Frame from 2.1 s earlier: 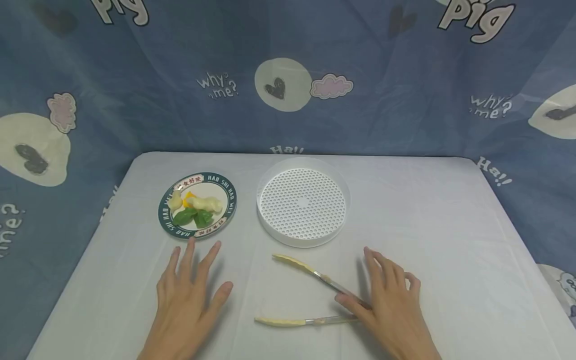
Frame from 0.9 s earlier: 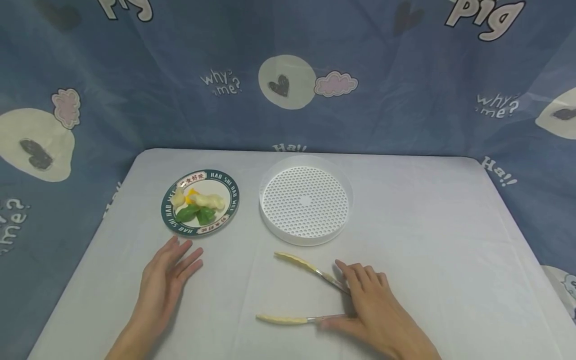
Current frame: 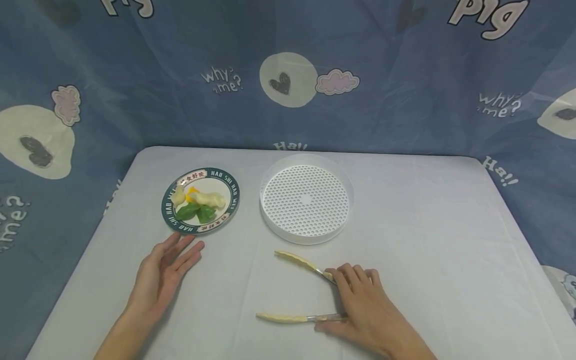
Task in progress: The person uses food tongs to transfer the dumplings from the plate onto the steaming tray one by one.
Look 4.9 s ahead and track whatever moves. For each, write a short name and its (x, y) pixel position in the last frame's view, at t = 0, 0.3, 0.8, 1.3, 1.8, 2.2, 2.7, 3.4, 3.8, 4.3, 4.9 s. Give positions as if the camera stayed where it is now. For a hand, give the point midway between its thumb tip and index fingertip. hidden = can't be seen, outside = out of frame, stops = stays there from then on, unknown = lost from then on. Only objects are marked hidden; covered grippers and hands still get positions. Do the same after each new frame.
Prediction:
metal tongs with yellow tips: (322, 295) (323, 295) (324, 294) (327, 290) (327, 286) (326, 285) (326, 285) (322, 279) (313, 273) (293, 258) (274, 244)
left hand: (166, 233) (168, 232) (167, 233) (165, 233) (156, 233) (160, 223) (165, 221) (162, 224) stops
right hand: (311, 297) (313, 297) (317, 298) (321, 295) (323, 290) (324, 291) (323, 290) (318, 284) (311, 281) (293, 265) (271, 249)

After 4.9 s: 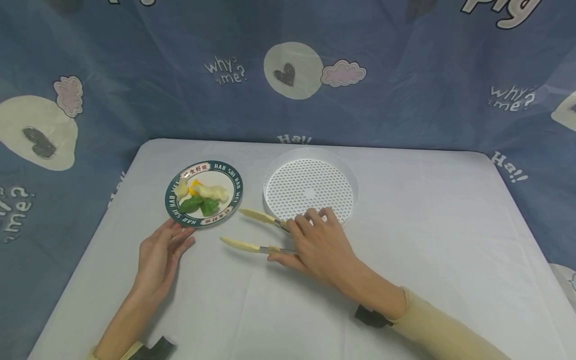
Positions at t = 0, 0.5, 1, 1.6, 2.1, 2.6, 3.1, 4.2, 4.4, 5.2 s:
metal tongs with yellow tips: (277, 238) (258, 226) (246, 217) (242, 215) (244, 214) (255, 217) (301, 197) (284, 202) (270, 203) (252, 202)
green dumpling: (210, 207) (210, 207) (210, 207) (210, 207) (210, 205) (219, 205) (261, 175) (279, 190) stops
right hand: (274, 243) (256, 231) (243, 222) (240, 220) (241, 219) (252, 219) (296, 206) (279, 208) (266, 209) (248, 207)

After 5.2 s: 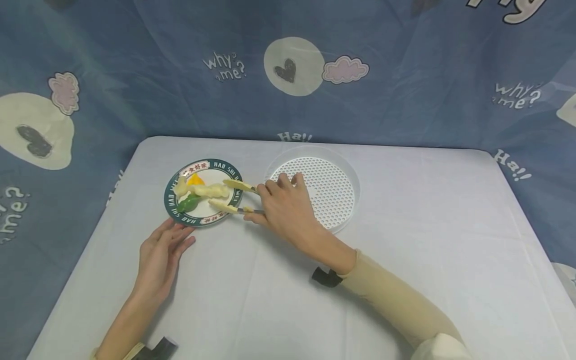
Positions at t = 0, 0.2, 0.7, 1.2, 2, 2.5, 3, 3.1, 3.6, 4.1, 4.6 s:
metal tongs with yellow tips: (252, 201) (248, 199) (248, 200) (250, 201) (259, 203) (274, 197) (308, 186) (312, 184) (320, 179) (309, 183) (271, 201)
white dumpling: (219, 191) (219, 191) (220, 193) (220, 193) (225, 195) (238, 186) (273, 172) (276, 170) (285, 163) (273, 174) (273, 174)
right hand: (248, 206) (245, 204) (245, 204) (248, 206) (253, 205) (269, 202) (302, 194) (306, 192) (314, 187) (302, 188) (268, 207)

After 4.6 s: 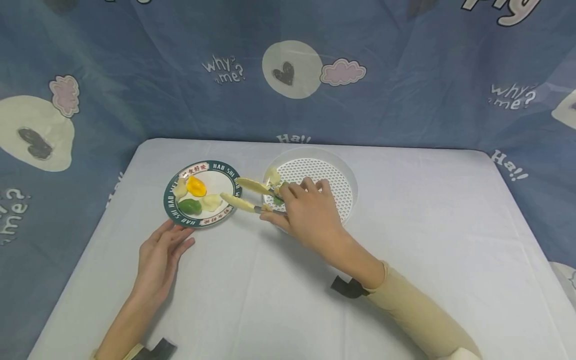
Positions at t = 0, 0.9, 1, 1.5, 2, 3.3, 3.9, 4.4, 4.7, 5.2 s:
metal tongs with yellow tips: (270, 202) (246, 205) (246, 205) (247, 206) (247, 205) (306, 179) (313, 175) (294, 186) (264, 196) (231, 210)
white dumpling: (212, 202) (212, 202) (212, 202) (216, 198) (216, 196) (273, 160) (283, 166) (286, 173) stops
right hand: (267, 208) (241, 210) (241, 210) (242, 211) (244, 209) (302, 186) (306, 180) (288, 191) (261, 204) (228, 214)

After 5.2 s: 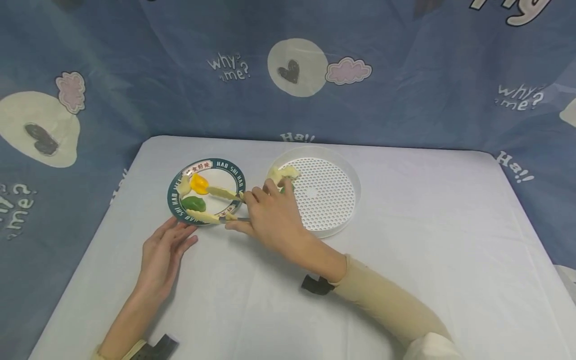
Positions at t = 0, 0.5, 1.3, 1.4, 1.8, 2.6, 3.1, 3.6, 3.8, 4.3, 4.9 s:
metal tongs with yellow tips: (234, 208) (226, 210) (226, 212) (227, 212) (237, 206) (303, 175) (324, 164) (328, 161) (326, 162) (293, 178) (247, 191)
green dumpling: (193, 204) (193, 204) (194, 205) (194, 205) (205, 200) (267, 156) (289, 144) (296, 163) (317, 163) stops
right hand: (231, 212) (223, 213) (223, 215) (224, 215) (235, 210) (298, 181) (318, 168) (323, 169) (322, 171) (287, 184) (244, 196)

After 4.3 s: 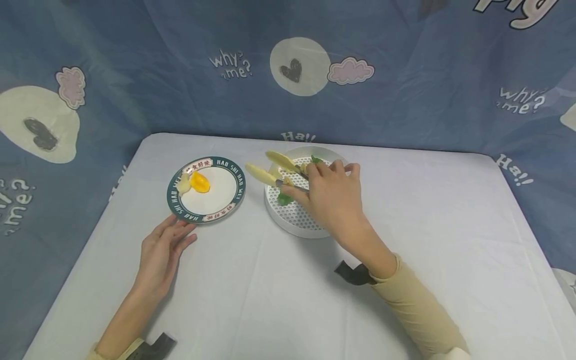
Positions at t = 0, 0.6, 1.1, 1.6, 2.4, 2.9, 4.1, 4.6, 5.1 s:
metal tongs with yellow tips: (293, 178) (248, 190) (233, 190) (228, 190) (233, 196) (247, 194) (311, 174) (306, 180) (282, 182)
orange dumpling: (200, 183) (200, 183) (200, 183) (199, 182) (207, 186) (221, 182) (281, 153) (303, 171) (303, 171)
right hand: (287, 184) (245, 195) (229, 194) (223, 193) (228, 197) (245, 199) (306, 180) (300, 183) (278, 186)

